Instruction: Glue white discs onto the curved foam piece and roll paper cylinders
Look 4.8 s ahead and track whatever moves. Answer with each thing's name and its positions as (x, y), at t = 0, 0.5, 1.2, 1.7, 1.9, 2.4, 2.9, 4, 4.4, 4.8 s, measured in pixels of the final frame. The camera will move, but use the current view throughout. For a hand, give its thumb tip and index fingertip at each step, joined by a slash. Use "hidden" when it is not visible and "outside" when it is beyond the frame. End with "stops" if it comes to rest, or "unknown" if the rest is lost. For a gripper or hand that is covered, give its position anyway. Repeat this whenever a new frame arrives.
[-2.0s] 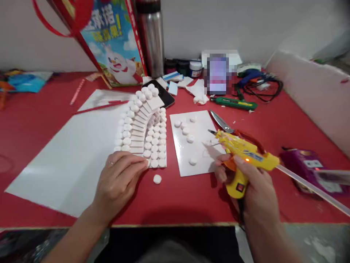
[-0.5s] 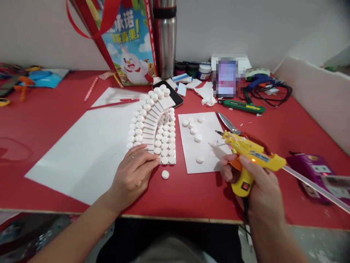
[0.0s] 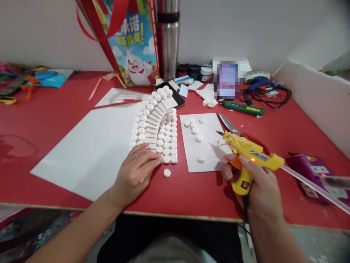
yellow hot glue gun: (250, 155) (249, 155) (251, 160) (246, 173) (246, 178) (231, 168) (230, 165) (231, 166) (236, 174) (226, 192)
white foam disc: (167, 173) (167, 173) (165, 174) (169, 175) (175, 187) (164, 177) (171, 185) (184, 191) (167, 172) (164, 168)
left hand: (154, 162)/(165, 162) (150, 175)/(157, 167) (163, 176)/(166, 168) (166, 180)/(169, 166) (174, 194)/(178, 177) (164, 182)/(168, 170) (172, 186)/(179, 181) (184, 193)/(191, 188) (167, 173)/(170, 169) (164, 169)/(166, 165)
right hand: (239, 155)/(231, 158) (239, 155)/(230, 157) (240, 163)/(230, 164) (235, 178)/(223, 181) (235, 184)/(221, 186) (223, 174)/(213, 176) (220, 169)/(210, 171) (221, 170)/(211, 173) (227, 178)/(214, 182) (215, 200)/(210, 227)

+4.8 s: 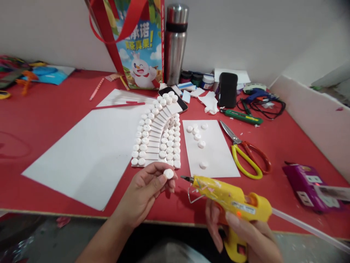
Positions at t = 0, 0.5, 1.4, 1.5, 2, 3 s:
yellow hot glue gun: (232, 200) (226, 199) (265, 178) (266, 178) (266, 177) (263, 176)
white foam disc: (168, 174) (171, 178) (196, 151) (197, 152) (197, 152) (195, 168)
left hand: (169, 175)/(170, 170) (170, 181)/(172, 172) (193, 149)/(196, 148) (189, 139)/(194, 138) (193, 132)/(197, 132) (197, 172)/(197, 166)
right hand: (222, 209)/(216, 236) (219, 209)/(213, 232) (258, 184)/(245, 188) (258, 183)/(245, 188) (258, 181)/(246, 187) (253, 181)/(242, 184)

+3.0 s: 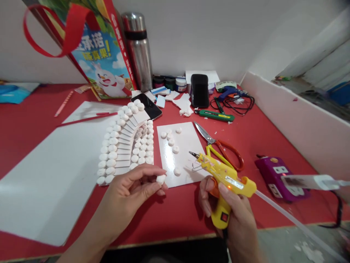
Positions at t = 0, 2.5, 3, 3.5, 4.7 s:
yellow hot glue gun: (226, 178) (203, 208) (205, 205) (203, 206) (192, 175)
white foam disc: (161, 179) (146, 178) (146, 179) (146, 179) (116, 179)
left hand: (162, 183)/(164, 175) (145, 180)/(146, 173) (145, 180)/(146, 173) (143, 181)/(146, 174) (113, 181)/(119, 176)
right hand: (218, 183)/(208, 188) (185, 216)/(193, 262) (186, 212)/(196, 253) (184, 211)/(194, 249) (191, 181)/(184, 199)

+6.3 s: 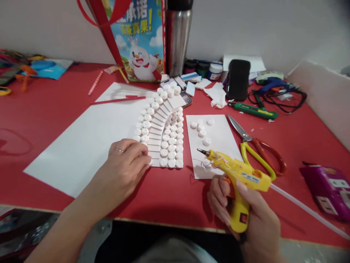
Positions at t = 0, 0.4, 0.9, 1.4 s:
left hand: (146, 163)/(150, 164) (140, 166)/(146, 153) (141, 164)/(153, 161) (141, 164)/(151, 155)

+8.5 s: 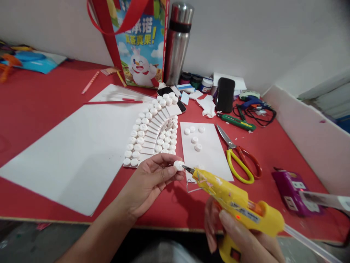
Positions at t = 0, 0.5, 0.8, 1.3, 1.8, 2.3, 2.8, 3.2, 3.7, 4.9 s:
yellow hot glue gun: hidden (236, 203) (233, 203) (228, 181) (225, 177) stops
white foam disc: (178, 165) (178, 163) (177, 161) (141, 164) (151, 165) stops
left hand: (178, 168)/(177, 160) (178, 166)/(175, 158) (178, 164)/(174, 156) (137, 170)/(140, 161) (144, 170)/(153, 162) (144, 169)/(154, 163) (146, 167)/(154, 162) (147, 168)/(154, 159) (147, 166)/(155, 163) (136, 168)/(144, 156)

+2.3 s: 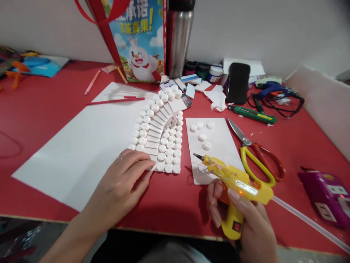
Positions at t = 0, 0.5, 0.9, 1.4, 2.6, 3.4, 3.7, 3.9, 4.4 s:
left hand: (147, 171)/(157, 165) (148, 169)/(157, 164) (150, 171)/(157, 161) (149, 168)/(157, 165) (138, 170)/(146, 158) (144, 171)/(154, 168) (144, 172)/(156, 167) (123, 167)/(131, 151) (124, 164)/(121, 135)

